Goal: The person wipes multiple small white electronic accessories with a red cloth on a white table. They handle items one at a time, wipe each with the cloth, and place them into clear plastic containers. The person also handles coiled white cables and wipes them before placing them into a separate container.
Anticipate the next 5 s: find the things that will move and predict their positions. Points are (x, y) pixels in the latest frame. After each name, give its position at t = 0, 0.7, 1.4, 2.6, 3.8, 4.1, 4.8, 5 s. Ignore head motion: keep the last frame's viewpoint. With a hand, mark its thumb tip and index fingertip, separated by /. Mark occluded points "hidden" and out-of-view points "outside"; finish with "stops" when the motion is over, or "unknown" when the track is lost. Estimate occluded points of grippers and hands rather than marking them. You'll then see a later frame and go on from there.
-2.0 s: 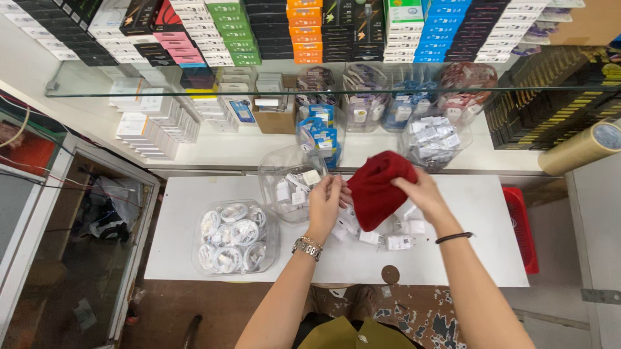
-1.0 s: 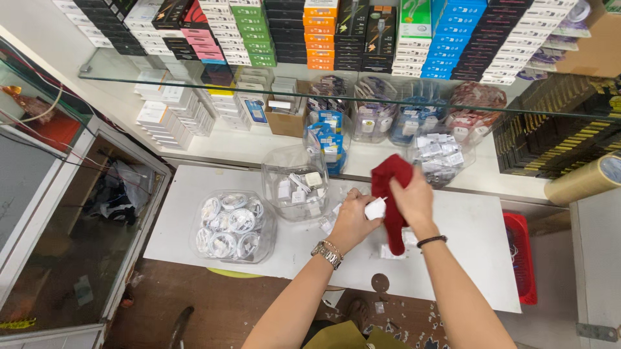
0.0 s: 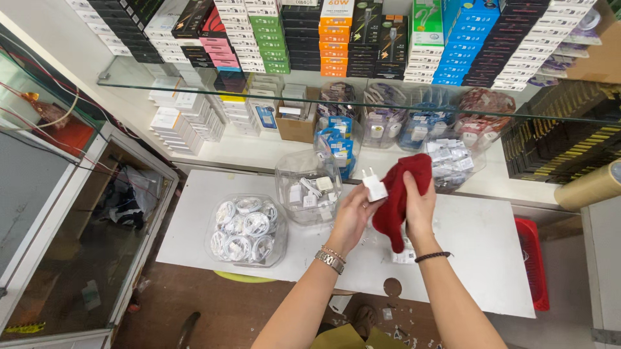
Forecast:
red cloth: (400, 197) (391, 221) (403, 189) (397, 213) (369, 199) (365, 199) (439, 191) (438, 196)
white two-pin charger: (375, 187) (387, 194) hidden hidden hidden hidden hidden hidden
white charger in plastic wrap: hidden hidden (365, 212) (384, 194) (351, 183) (339, 180) hidden hidden
white charger in plastic wrap: hidden hidden hidden hidden hidden hidden (356, 218) (367, 229)
left hand: (367, 188)/(375, 182) (388, 192)/(394, 181) (306, 181)/(306, 180) (386, 216)/(394, 175) (344, 166)/(356, 164) (313, 166)/(326, 159) (355, 171)/(355, 159) (360, 226)/(365, 226)
right hand: (403, 175)/(406, 169) (402, 182)/(386, 181) (416, 166)/(416, 163) (393, 197)/(397, 182) (361, 199)/(371, 181) (375, 176)/(380, 171) (452, 169)/(452, 165) (451, 176)/(452, 173)

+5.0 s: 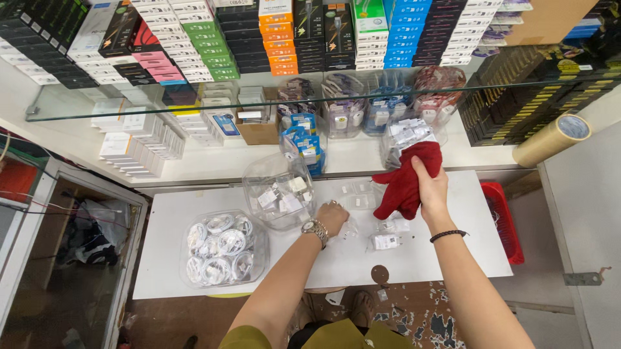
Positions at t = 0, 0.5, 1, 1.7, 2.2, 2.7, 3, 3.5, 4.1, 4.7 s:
red cloth: (408, 180) (368, 202) (356, 191) (351, 199) (352, 239) (346, 234) (346, 234) (346, 234) (352, 238) (386, 201)
white charger in plastic wrap: (345, 223) (351, 207) (334, 192) (335, 197) (316, 180) (284, 172) hidden hidden hidden hidden
white charger in plastic wrap: hidden hidden hidden hidden (326, 212) (326, 212) hidden hidden hidden (345, 214)
left hand: (339, 222)/(344, 220) (358, 209)/(355, 199) (324, 180)/(343, 177) (344, 189)/(339, 195) (321, 187)/(315, 171) (287, 179)/(278, 155) (269, 177)/(255, 161) (270, 175)/(267, 166) (334, 202)/(333, 192) (334, 216)/(337, 204)
right hand: (416, 159)/(417, 155) (362, 195)/(366, 182) (350, 177)/(354, 169) (348, 178)/(348, 167) (347, 191)/(357, 176) (299, 170)/(294, 160) (271, 184)/(272, 175) (268, 185)/(264, 174) (350, 248)/(348, 208) (399, 196)/(391, 179)

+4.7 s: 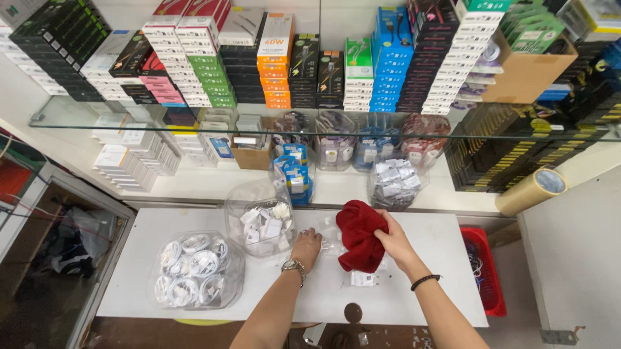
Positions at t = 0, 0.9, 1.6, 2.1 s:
red cloth: (360, 236) (335, 213) (338, 227) (324, 262)
white charger in plastic wrap: (323, 245) (318, 193) (326, 215) (308, 221)
left hand: (313, 247)/(318, 234) (318, 203)/(334, 199) (321, 207)/(328, 207) (312, 222)/(292, 189)
right hand: (376, 232)/(369, 214) (327, 218)/(342, 200) (340, 204)/(351, 198) (313, 207)/(319, 180)

